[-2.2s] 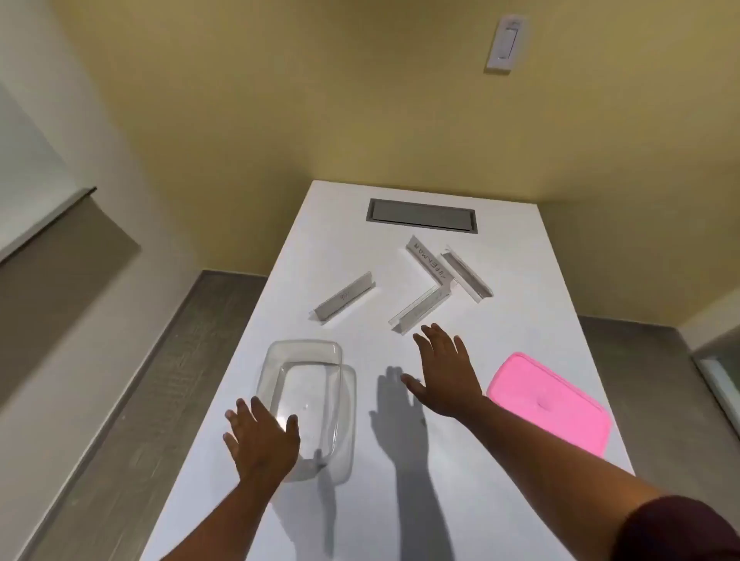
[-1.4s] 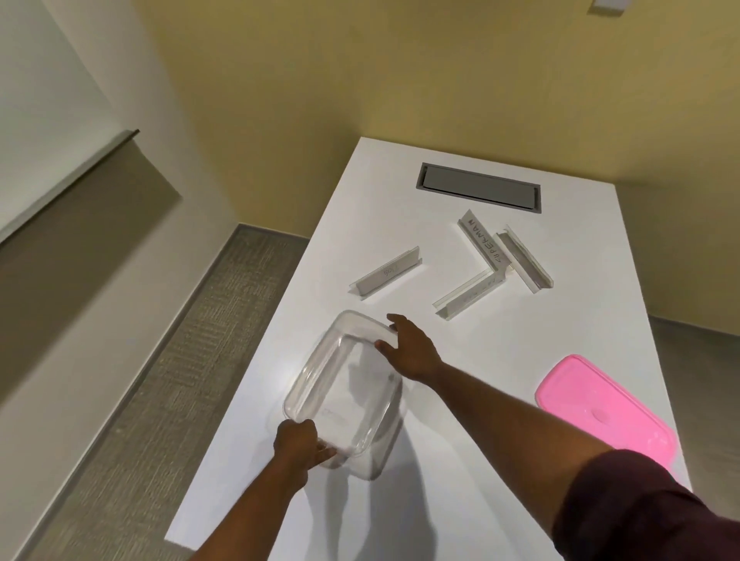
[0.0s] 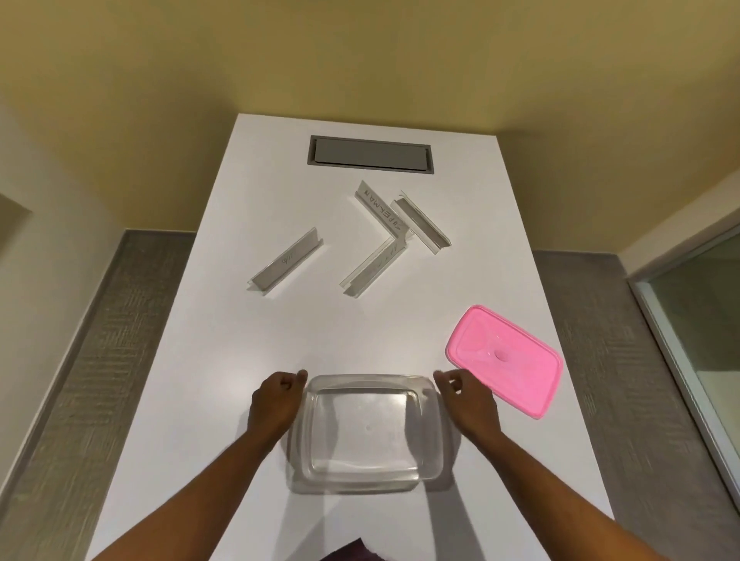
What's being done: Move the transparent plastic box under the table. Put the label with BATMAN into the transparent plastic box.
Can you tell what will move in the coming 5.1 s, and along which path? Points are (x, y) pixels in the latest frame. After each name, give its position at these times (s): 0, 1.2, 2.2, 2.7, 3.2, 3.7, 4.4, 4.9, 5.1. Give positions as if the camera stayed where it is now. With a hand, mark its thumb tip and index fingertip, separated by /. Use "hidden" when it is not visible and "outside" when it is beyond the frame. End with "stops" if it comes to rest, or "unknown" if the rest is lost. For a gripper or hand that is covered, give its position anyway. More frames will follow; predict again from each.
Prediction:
BATMAN label: (373, 267) (377, 262) (377, 289) (389, 366) (379, 439) (371, 456) stops
left hand: (303, 372)/(302, 387) (369, 294)/(359, 300) (362, 285)/(335, 253) (350, 388)/(354, 357) (348, 449)/(354, 415) (314, 446)/(322, 447) (325, 438)/(330, 445) (268, 348)/(276, 342) (254, 320)/(254, 312)
right hand: (437, 372)/(442, 381) (398, 271)/(400, 258) (392, 272)/(392, 269) (421, 374)/(443, 333) (416, 451)/(407, 426) (422, 451)/(410, 442) (396, 461)/(394, 435) (370, 314)/(374, 323) (347, 281)/(348, 287)

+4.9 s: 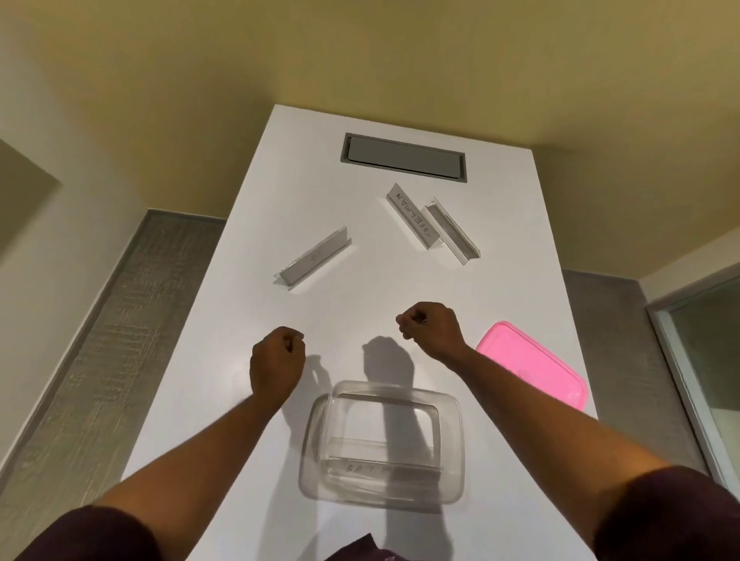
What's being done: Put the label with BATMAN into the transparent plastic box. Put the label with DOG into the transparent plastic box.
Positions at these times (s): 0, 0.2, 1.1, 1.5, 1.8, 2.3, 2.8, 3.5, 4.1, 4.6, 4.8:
DOG label: (313, 258) (313, 258) (318, 254) (321, 251) (361, 257) (403, 340) (407, 420) (391, 424) stops
left hand: (295, 344)/(304, 340) (281, 315)/(282, 306) (305, 286)/(299, 283) (307, 283)/(307, 283) (350, 310)/(352, 308) (370, 338)/(366, 309) (376, 417)/(384, 395) (346, 416)/(359, 409) (347, 416)/(360, 406) (368, 341)/(365, 346) (345, 328)/(343, 323)
right hand: (401, 321)/(404, 330) (379, 284)/(379, 290) (343, 256)/(350, 236) (342, 258)/(346, 259) (340, 264)/(350, 280) (405, 372)/(406, 352) (423, 448)/(425, 405) (424, 428)/(403, 404) (422, 425)/(405, 402) (427, 355)/(424, 355) (431, 316)/(427, 315)

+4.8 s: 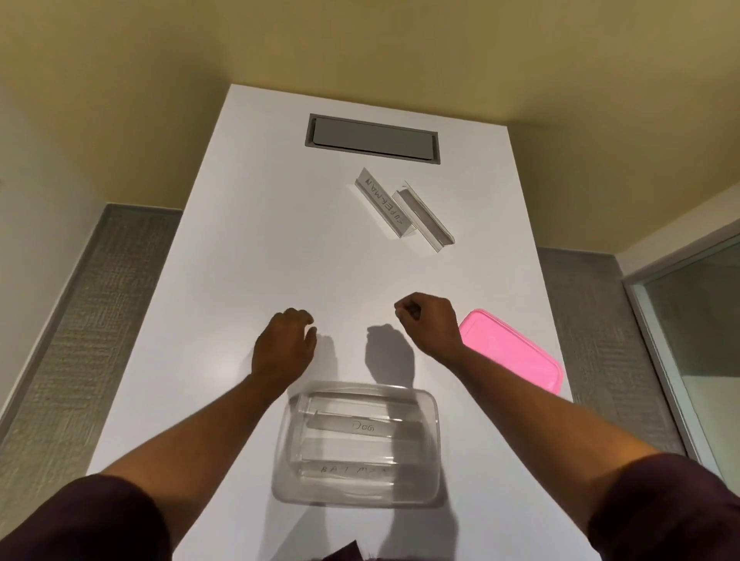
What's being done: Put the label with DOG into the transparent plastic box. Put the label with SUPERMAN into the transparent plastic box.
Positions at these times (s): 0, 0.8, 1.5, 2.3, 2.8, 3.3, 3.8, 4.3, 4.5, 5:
SUPERMAN label: (383, 202) (381, 199) (384, 249) (378, 353) (374, 445) (365, 467) (363, 466) stops
left hand: (311, 330)/(309, 324) (299, 323)/(287, 294) (317, 306)/(300, 293) (360, 392)/(362, 364) (344, 450)/(363, 418) (323, 463)/(336, 448) (325, 461)/(337, 443) (340, 369)/(344, 372) (323, 335)/(325, 334) (314, 322)/(309, 296)
right hand: (401, 313)/(398, 311) (400, 218)/(399, 216) (399, 284)/(398, 276) (399, 390)/(427, 352) (414, 454)/(408, 427) (409, 474)/(405, 460) (409, 471)/(403, 451) (421, 361)/(424, 372) (438, 313)/(438, 322) (442, 233)/(452, 224)

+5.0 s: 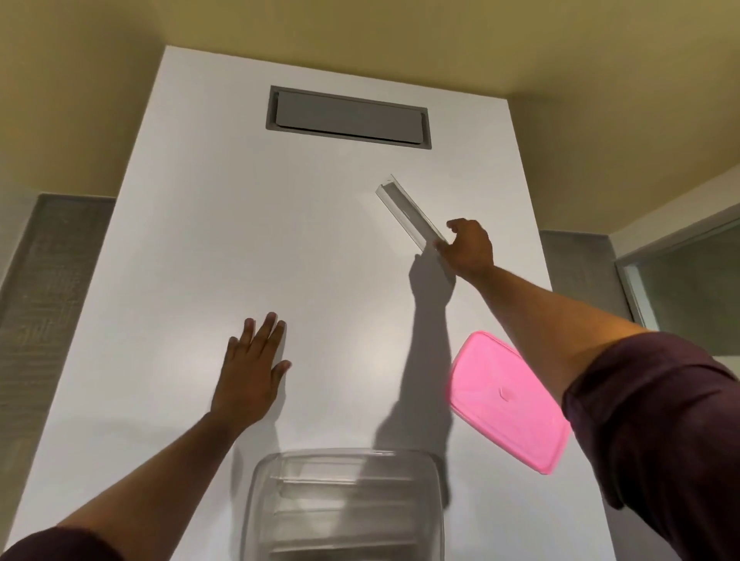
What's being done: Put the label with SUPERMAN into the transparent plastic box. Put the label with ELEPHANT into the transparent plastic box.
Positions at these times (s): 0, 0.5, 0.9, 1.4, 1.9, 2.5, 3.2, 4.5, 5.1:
ELEPHANT label: (410, 213) (409, 212) (407, 243) (368, 336) (359, 452) (356, 503) (351, 482) (365, 475) (365, 475)
left hand: (285, 362)/(278, 327) (283, 361)/(277, 325) (332, 342)/(327, 307) (412, 403)/(363, 357) (362, 513)/(335, 458) outside/(331, 517) (299, 518)/(319, 488) (355, 470)/(367, 462) (474, 415)/(459, 386)
right hand: (437, 243)/(449, 229) (436, 244)/(445, 250) (413, 285)/(426, 295) (385, 433)/(392, 418) (388, 548)/(395, 503) (420, 548)/(398, 515) (419, 518)/(394, 501) (445, 471)/(442, 472) (544, 454)/(563, 430)

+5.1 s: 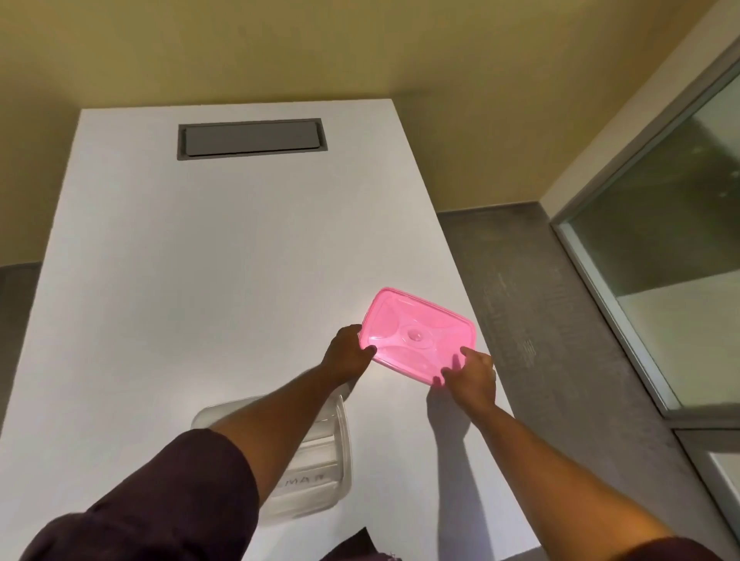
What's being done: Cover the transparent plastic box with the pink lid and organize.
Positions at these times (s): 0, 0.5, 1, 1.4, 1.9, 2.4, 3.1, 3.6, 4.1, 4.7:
pink lid: (416, 335) (418, 335) (350, 347) (280, 406) (265, 452) (269, 455) (278, 452) stops
left hand: (372, 349)/(362, 331) (382, 334)/(362, 320) (256, 310)/(273, 330) (198, 413)/(209, 426) (184, 471)/(173, 432) (200, 478)/(183, 437) (191, 451)/(207, 450) (187, 465)/(201, 445) (191, 464)/(201, 450) (193, 412)/(205, 433)
right hand: (444, 372)/(462, 352) (454, 356)/(475, 342) (430, 327)/(410, 340) (353, 399)/(357, 390) (324, 456)/(333, 414) (328, 454)/(334, 416) (343, 414)/(349, 411) (350, 425)/(353, 407) (354, 421)/(349, 416) (328, 368)/(340, 390)

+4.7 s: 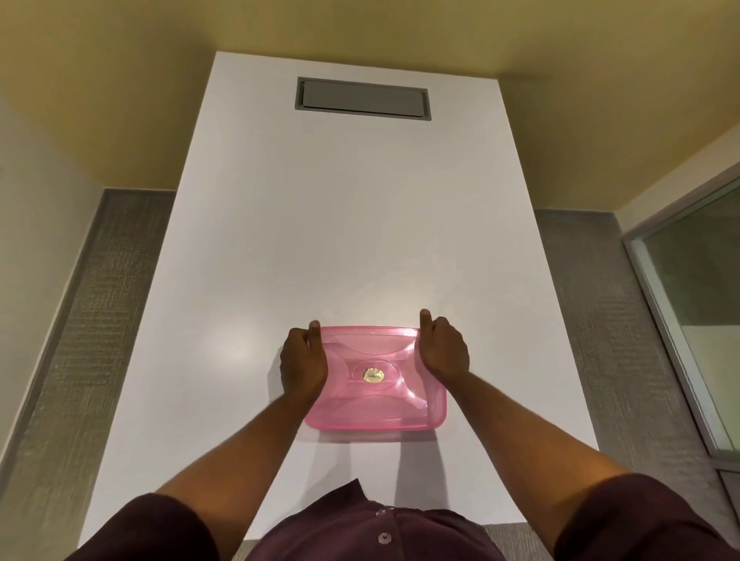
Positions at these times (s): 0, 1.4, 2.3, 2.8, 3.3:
transparent plastic box: (375, 383) (375, 387) (380, 343) (377, 242) (376, 221)
pink lid: (375, 377) (374, 380) (380, 336) (377, 232) (376, 210)
left hand: (311, 321)/(314, 343) (308, 361)/(310, 367) (317, 317)/(319, 314) (323, 213)/(322, 219) (324, 192)/(323, 200)
right hand: (427, 311)/(429, 335) (428, 361)/(440, 370) (434, 322)/(437, 318) (424, 218)/(427, 223) (418, 192)/(422, 203)

